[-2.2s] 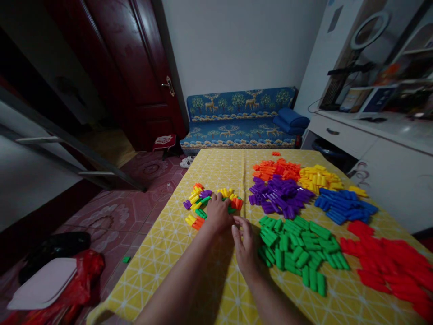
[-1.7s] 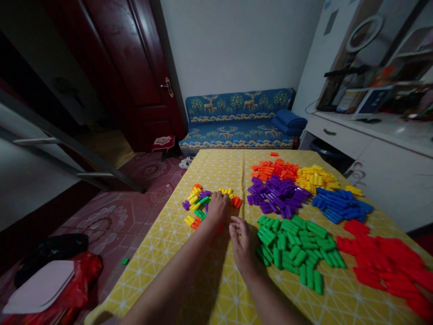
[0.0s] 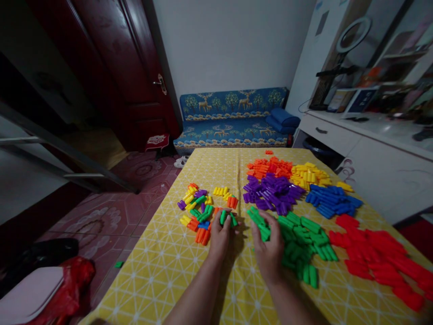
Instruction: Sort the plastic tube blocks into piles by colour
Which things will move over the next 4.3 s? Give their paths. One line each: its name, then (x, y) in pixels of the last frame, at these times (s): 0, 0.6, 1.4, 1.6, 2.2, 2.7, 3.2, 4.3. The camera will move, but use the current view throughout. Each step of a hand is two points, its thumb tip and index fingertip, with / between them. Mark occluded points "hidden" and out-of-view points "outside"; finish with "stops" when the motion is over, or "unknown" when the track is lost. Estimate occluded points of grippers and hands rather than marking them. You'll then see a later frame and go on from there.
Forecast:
green tube block: (227, 218) (233, 222) (237, 225) (236, 221) (249, 224) hidden hidden hidden
green tube block: (206, 214) (206, 214) (206, 214) (206, 214) (206, 214) (206, 214) hidden (219, 219)
left hand: (233, 215)/(230, 212) (241, 219)/(242, 218) (238, 220)/(238, 209) (236, 226)/(235, 208) (248, 226)/(242, 215) (243, 227)/(247, 226) (215, 219)/(209, 206) (226, 215)/(230, 212)
right hand: (256, 223)/(260, 213) (289, 221)/(289, 221) (275, 212)/(275, 212) (280, 216)/(280, 218) (253, 223)/(248, 217) (303, 217)/(299, 213) (234, 234)/(225, 227) (239, 237)/(231, 212)

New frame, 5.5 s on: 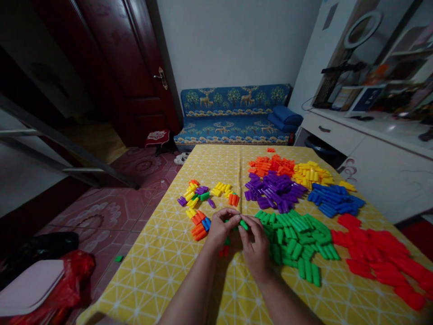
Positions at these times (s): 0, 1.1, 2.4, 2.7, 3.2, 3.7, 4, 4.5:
green tube block: (244, 225) (265, 229) hidden hidden hidden hidden hidden hidden
green tube block: (227, 241) (228, 238) (225, 234) (226, 235) (232, 229) hidden hidden hidden
left hand: (242, 217)/(238, 216) (235, 210)/(233, 206) (216, 203)/(227, 205) (219, 203)/(228, 206) (220, 205)/(230, 206) (207, 202)/(207, 196) (206, 200)/(200, 191) unknown
right hand: (243, 227)/(240, 218) (257, 223)/(257, 212) (294, 220)/(294, 224) (262, 223)/(259, 222) (237, 231)/(229, 223) (277, 218)/(273, 215) (222, 247)/(220, 228) (227, 241)/(232, 215)

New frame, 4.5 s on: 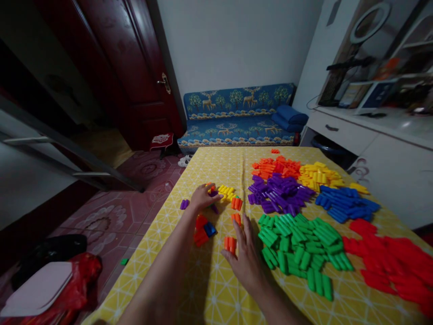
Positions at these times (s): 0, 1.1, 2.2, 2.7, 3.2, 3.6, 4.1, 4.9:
yellow tube block: hidden hidden (243, 216) (295, 188) hidden hidden hidden hidden
yellow tube block: hidden hidden (233, 233) (238, 213) (241, 206) (256, 205) hidden hidden
right hand: (230, 247)/(235, 219) (235, 242)/(236, 221) (243, 228)/(242, 212) (290, 190)/(293, 186) (262, 196)/(261, 187) (259, 200)/(259, 197) (274, 189)/(280, 181) (232, 233)/(235, 218)

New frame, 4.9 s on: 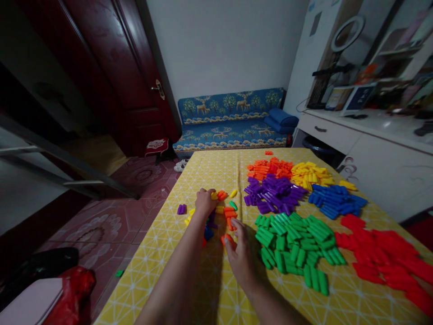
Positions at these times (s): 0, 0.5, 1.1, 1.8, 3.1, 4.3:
orange tube block: (222, 195) (227, 196) (243, 224) (237, 210) hidden hidden
bunch of yellow tube blocks: (214, 196) (222, 208) (219, 215) (217, 213) (220, 214) (226, 208)
left hand: (218, 201)/(216, 192) (229, 203)/(228, 204) (228, 217)/(226, 212) (226, 206)/(227, 205) (229, 207)/(231, 208) (226, 212)/(226, 199)
right hand: (230, 235)/(232, 220) (233, 232)/(240, 216) (245, 227)/(246, 223) (238, 214)/(236, 208) (275, 170)/(273, 161) (339, 218)/(333, 216)

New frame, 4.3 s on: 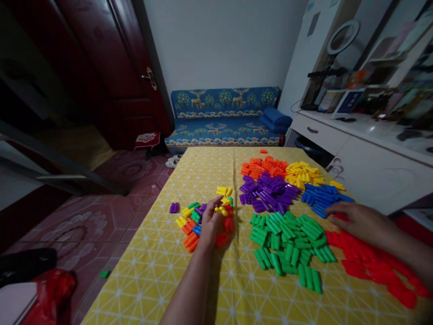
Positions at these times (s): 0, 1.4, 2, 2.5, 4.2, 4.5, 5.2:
yellow tube block: (223, 191) (223, 191) (219, 195) (218, 204) hidden hidden hidden
purple tube block: (175, 208) (175, 208) (175, 208) (175, 208) (175, 208) (175, 208) (195, 198)
left hand: (221, 211)/(221, 197) (224, 205)/(225, 207) (219, 204)/(222, 206) (212, 203)/(214, 201) (216, 203)/(218, 198) (214, 203)/(217, 198) (204, 220)/(201, 203)

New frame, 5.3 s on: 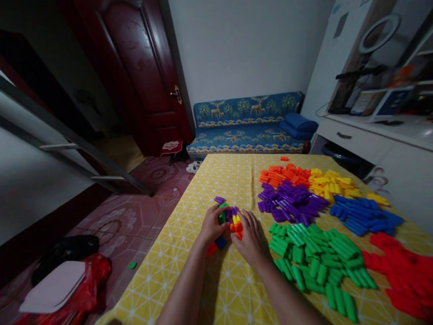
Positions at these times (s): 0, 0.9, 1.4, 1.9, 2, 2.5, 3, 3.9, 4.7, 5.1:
green tube block: (223, 211) (225, 213) (229, 205) (241, 220) (243, 220) (277, 217) hidden hidden hidden hidden
yellow tube block: hidden hidden (223, 207) (233, 213) (226, 210) (224, 210) (235, 217) hidden hidden hidden
yellow tube block: hidden hidden hidden hidden hidden hidden hidden hidden (227, 215) (242, 225)
left hand: (228, 223)/(229, 207) (231, 216)/(229, 204) (230, 210)/(227, 201) (232, 211)/(235, 208) (227, 207)/(228, 204) (220, 203)/(223, 205) (233, 211)/(231, 209) (227, 217)/(227, 211) (228, 220)/(231, 212) (241, 220)/(241, 214)
right hand: (237, 231)/(237, 212) (236, 228)/(238, 226) (234, 224)/(239, 206) (244, 222)/(245, 220) (245, 223)/(246, 220) (280, 219)/(280, 214) (306, 231)/(304, 229) unknown

